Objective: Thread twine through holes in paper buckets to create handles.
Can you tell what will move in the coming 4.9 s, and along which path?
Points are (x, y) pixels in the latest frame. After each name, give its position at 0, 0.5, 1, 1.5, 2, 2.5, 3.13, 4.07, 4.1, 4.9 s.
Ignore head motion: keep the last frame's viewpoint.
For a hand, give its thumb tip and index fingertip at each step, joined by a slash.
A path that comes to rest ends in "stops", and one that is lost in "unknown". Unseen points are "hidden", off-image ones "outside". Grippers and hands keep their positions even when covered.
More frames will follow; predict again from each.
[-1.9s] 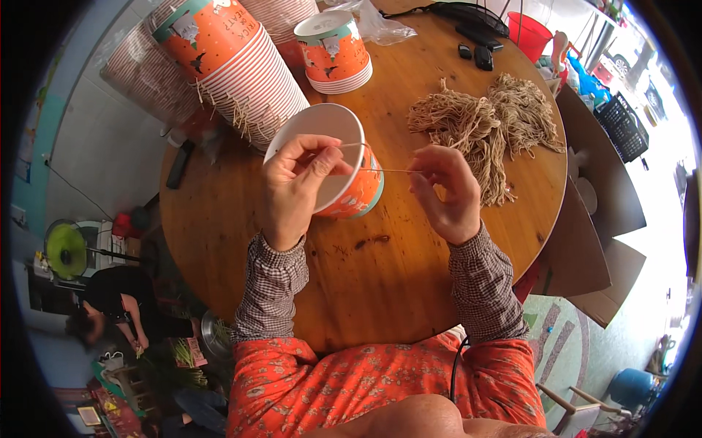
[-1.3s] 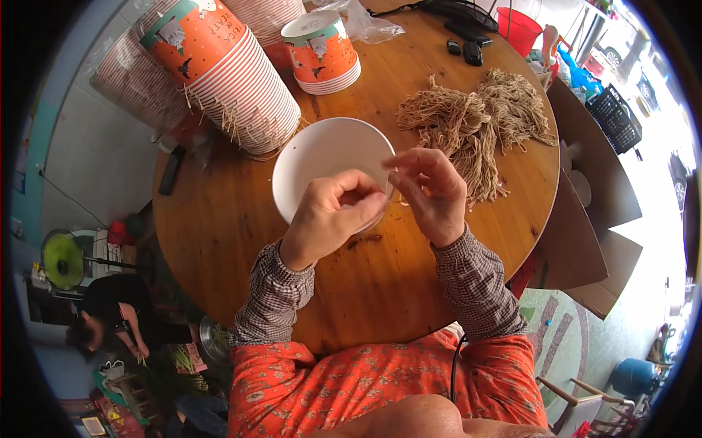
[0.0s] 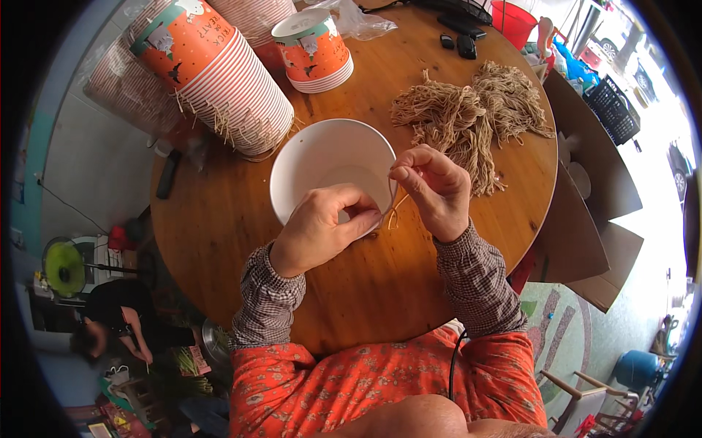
orange paper bucket: (332, 177) (323, 176) (323, 176) (319, 177) (317, 179) (318, 178) (313, 181) (310, 181) (311, 181) (305, 183)
piece of twine: (393, 200) (377, 188) (373, 180) (374, 188) (369, 180) (372, 184) (369, 197) (370, 177) (370, 177) (389, 198)
left hand: (375, 215)/(375, 208) (353, 184)/(353, 184) (346, 176)/(354, 181) (372, 200)/(375, 197) (358, 179)/(358, 177) (365, 184)/(366, 178) (356, 186)/(363, 199) (344, 182)/(342, 184) (342, 182)/(340, 183) (381, 199)/(380, 190)
right hand: (393, 172)/(396, 166) (391, 176)/(397, 169) (394, 178)/(398, 169) (378, 194)/(379, 181) (377, 187)/(378, 182) (377, 192)/(380, 183) (372, 198)/(374, 186) (391, 176)/(396, 167) (393, 174)/(397, 166) (392, 189)/(396, 183)

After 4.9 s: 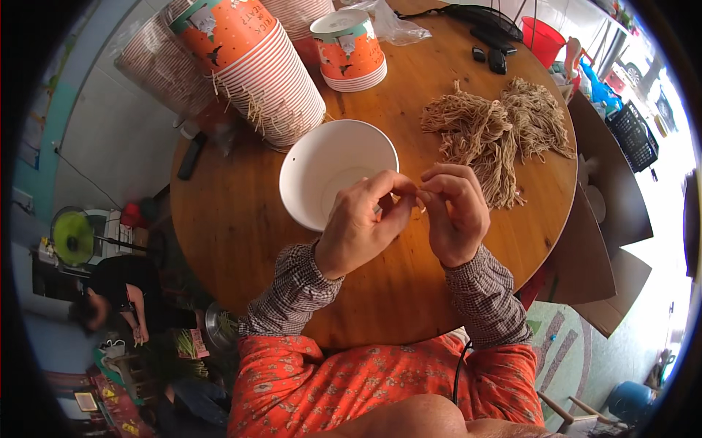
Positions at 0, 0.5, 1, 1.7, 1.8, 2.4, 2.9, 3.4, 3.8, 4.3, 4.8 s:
orange paper bucket: (338, 175) (330, 174) (346, 178) (360, 203) (350, 191) (317, 191) (333, 193) (373, 182) (366, 160) (338, 161) (335, 164)
piece of twine: (418, 198) (403, 184) (393, 225) (434, 226) (414, 231) (403, 225) (421, 230) (416, 246) (443, 216) (394, 204) (380, 208)
left hand: (410, 199)/(410, 190) (390, 190)/(387, 181) (388, 226)/(383, 227) (398, 282)/(396, 228) (380, 268)/(371, 216) (412, 219)/(411, 141) (351, 269)/(350, 266) (309, 246)/(323, 234) (326, 214)/(331, 203) (357, 213)/(348, 198) (361, 236)/(347, 237)
right hand: (421, 190)/(427, 184) (410, 190)/(412, 185) (515, 142)/(512, 143) (513, 139)/(506, 140) (519, 143)/(512, 141) (468, 177)/(434, 209) (442, 250)/(439, 237) (432, 247)/(435, 242) (407, 265)/(402, 258) (405, 215)/(404, 213) (379, 238)/(379, 236)

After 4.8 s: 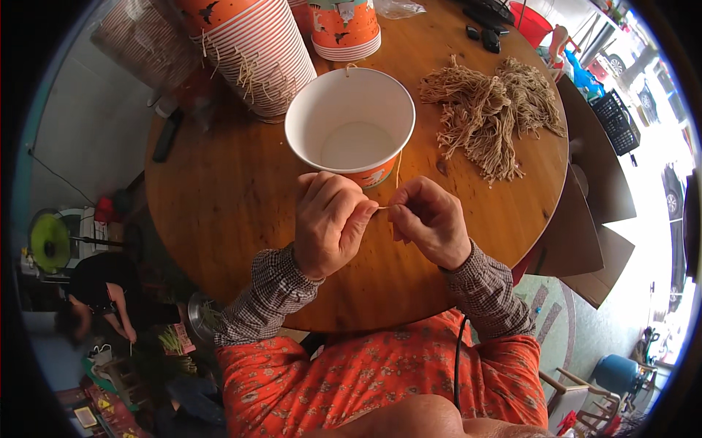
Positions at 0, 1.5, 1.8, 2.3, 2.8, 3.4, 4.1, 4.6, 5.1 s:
orange paper bucket: (350, 127) (321, 140) (321, 140) (334, 146) (329, 143) (335, 151) (362, 155) (381, 151) (376, 148)
piece of twine: (397, 175) (362, 175) (362, 176) (376, 191) (399, 166) (400, 150) (378, 144) (390, 134) (387, 136)
left hand: (379, 205)/(363, 207) (340, 179)/(341, 161) (345, 182)/(345, 164) (367, 196)/(370, 177) (369, 175)/(372, 171) (377, 166)/(383, 156) (395, 183)/(399, 176) (427, 185)/(428, 189) (429, 167)/(436, 174)
right hand: (394, 208)/(394, 206) (370, 181)/(372, 179) (370, 182)/(372, 181) (379, 190)/(385, 188) (399, 202)/(403, 193) (406, 181)/(409, 163) (413, 193)/(411, 176) (435, 185)/(417, 160) (439, 165)/(430, 153)

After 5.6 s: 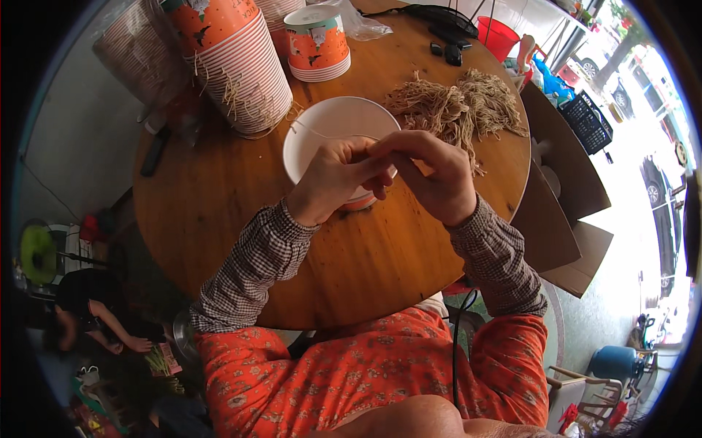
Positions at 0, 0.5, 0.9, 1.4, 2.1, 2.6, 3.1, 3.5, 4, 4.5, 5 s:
orange paper bucket: (342, 150) (343, 149) (350, 151) (353, 151) (343, 164) (342, 166) (357, 170) (350, 172) (354, 170) (341, 170) (357, 172)
piece of twine: (346, 138) (397, 153) (398, 154) (399, 160) (363, 156) (359, 160) (380, 167) (375, 168) (375, 167) (357, 170) (387, 168)
left hand: (385, 157)/(394, 160) (390, 158)/(397, 162) (396, 160)/(401, 164) (402, 165)/(402, 171) (374, 173)/(378, 186) (368, 194)/(372, 195) (366, 199)/(363, 195) (362, 202)/(363, 194) (360, 200)/(363, 198) (359, 187)/(373, 194) (377, 207)/(377, 200)
right hand: (397, 155)/(388, 144) (410, 160)/(409, 141) (407, 160)/(406, 149) (411, 162)/(408, 153) (404, 205)/(407, 195) (383, 184)/(373, 183) (382, 206)/(384, 197) (376, 210)/(381, 203) (378, 207)/(378, 195) (383, 199)/(377, 188) (399, 174)/(400, 167)

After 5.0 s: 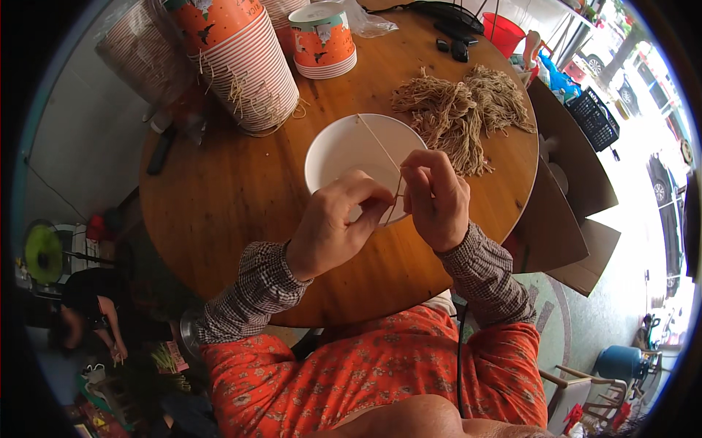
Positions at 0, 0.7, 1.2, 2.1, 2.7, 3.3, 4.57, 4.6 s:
orange paper bucket: (365, 169) (379, 173) (377, 157) outside outside outside (224, 11) (224, 11)
piece of twine: (395, 164) (397, 178) (424, 171) (199, 59) (218, 15) hidden hidden hidden
left hand: (385, 203)/(386, 197) (383, 209)/(381, 204) (374, 218)/(377, 209) (176, 12)/(181, 10) (158, 20)/(134, 25) (203, 12)/outside (332, 85)/(323, 69) (333, 85)/(325, 69)
right hand: (407, 170)/(408, 164) (403, 170)/(404, 152) (442, 130)/(442, 129) (422, 175)/(419, 168) (414, 187)/(408, 181) (413, 197)/(407, 189) (353, 58)/(349, 48) (342, 43)/(340, 32)

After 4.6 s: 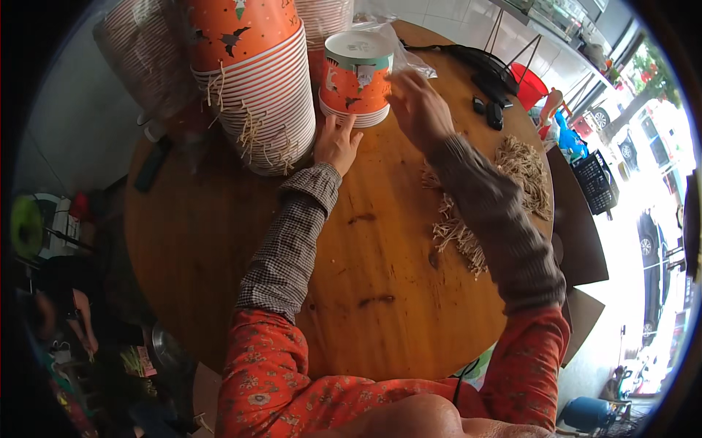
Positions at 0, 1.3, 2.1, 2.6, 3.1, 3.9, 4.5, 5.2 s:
orange paper bucket: (356, 73) (451, 36) (333, 243) (351, 265) (368, 220) (369, 220) (369, 220) (366, 232)
piece of twine: hidden hidden hidden hidden (459, 245) (433, 267) (437, 267) (417, 255)
left hand: (358, 134)/(352, 113) (364, 133)/(361, 114) (328, 165)/(328, 154) (297, 330)/(270, 278) (355, 285)/(365, 272) (356, 298)/(354, 303) (359, 297)/(358, 294) (394, 261)/(402, 243)
right hand: (388, 97)/(387, 82) (521, 36)/(511, 37) (491, 216)/(491, 213) (467, 224)/(470, 222) (431, 264)/(428, 262) (393, 303)/(395, 296) (387, 300)/(390, 294) (428, 262)/(427, 258)

